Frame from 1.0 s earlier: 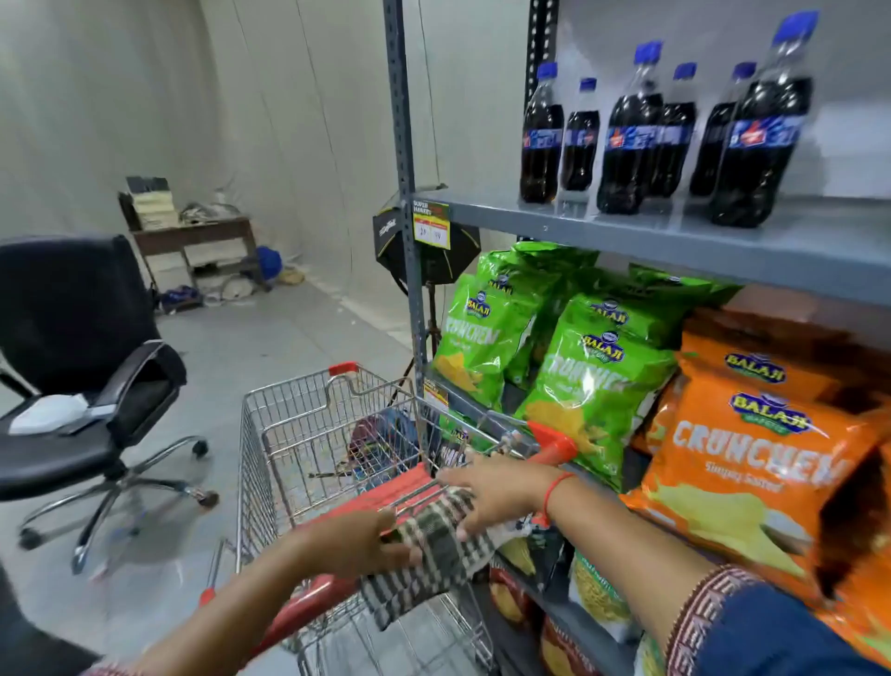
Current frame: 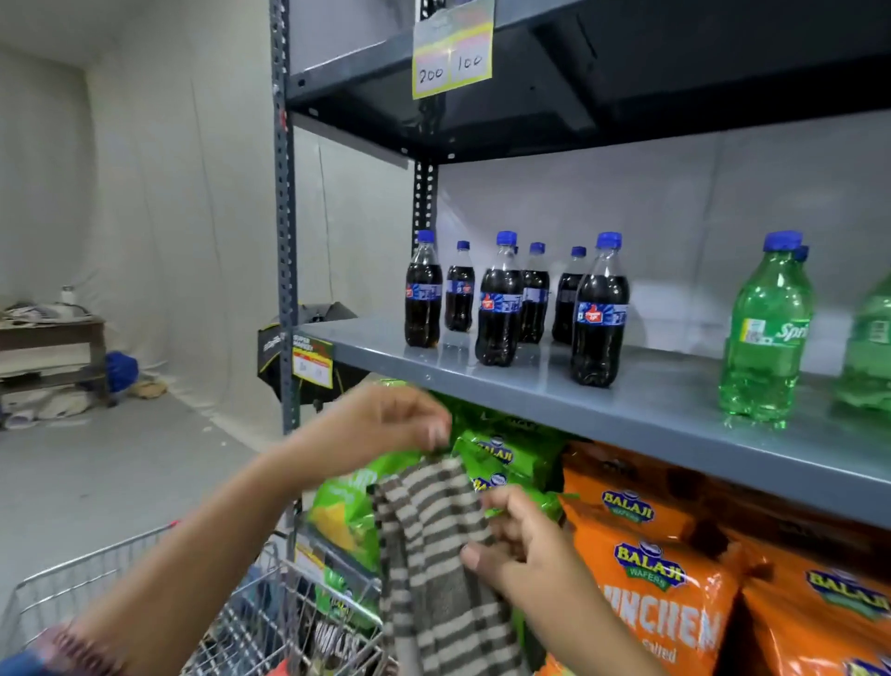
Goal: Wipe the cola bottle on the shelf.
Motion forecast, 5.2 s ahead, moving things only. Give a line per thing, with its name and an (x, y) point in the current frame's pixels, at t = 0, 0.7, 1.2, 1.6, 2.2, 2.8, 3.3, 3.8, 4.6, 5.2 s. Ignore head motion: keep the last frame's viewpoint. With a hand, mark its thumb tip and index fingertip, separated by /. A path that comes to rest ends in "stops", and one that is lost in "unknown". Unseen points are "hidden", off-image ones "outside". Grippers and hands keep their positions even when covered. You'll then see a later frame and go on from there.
striped checkered rag: (439, 571) (496, 332) (472, 317) (471, 343) (466, 329) (466, 331) (458, 323) (566, 330) (573, 329) (573, 358)
left hand: (446, 440)/(454, 434) (523, 230)/(514, 257) (521, 230)/(525, 259) (521, 231)/(526, 266) (519, 231)/(524, 266) (520, 233)/(523, 266) (526, 204)/(531, 205) (628, 221)/(636, 238) (626, 232)/(639, 244) (628, 231)/(640, 242)
right hand: (455, 558)/(462, 527) (535, 301)/(526, 266) (452, 332)/(457, 271) (474, 355)/(446, 331) (473, 350)/(455, 316) (483, 351)/(449, 325) (478, 325)/(454, 334) (575, 340)/(552, 328) (586, 358)/(561, 315) (600, 368)/(572, 368)

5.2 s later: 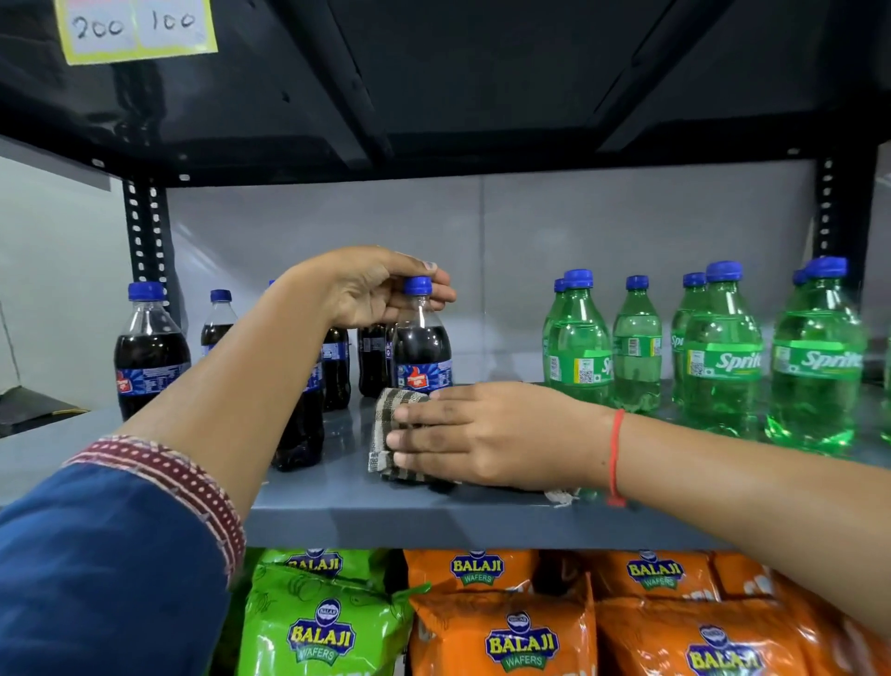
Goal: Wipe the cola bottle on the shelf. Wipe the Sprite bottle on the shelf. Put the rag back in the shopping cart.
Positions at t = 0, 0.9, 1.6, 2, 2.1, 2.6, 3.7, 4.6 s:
striped checkered rag: (404, 439) (574, 413) (546, 412) (548, 441) (560, 424) (571, 553) hidden outside
left hand: (435, 273)/(448, 284) (581, 272)/(593, 268) (582, 271)/(594, 272) (582, 272)/(594, 270) (593, 255)/(604, 252) (485, 394)/(496, 403) unknown
right hand: (439, 447)/(404, 450) (610, 428)/(554, 397) (581, 434)/(529, 385) (593, 439)/(534, 426) (619, 436)/(543, 385) (546, 519)/(535, 420) unknown

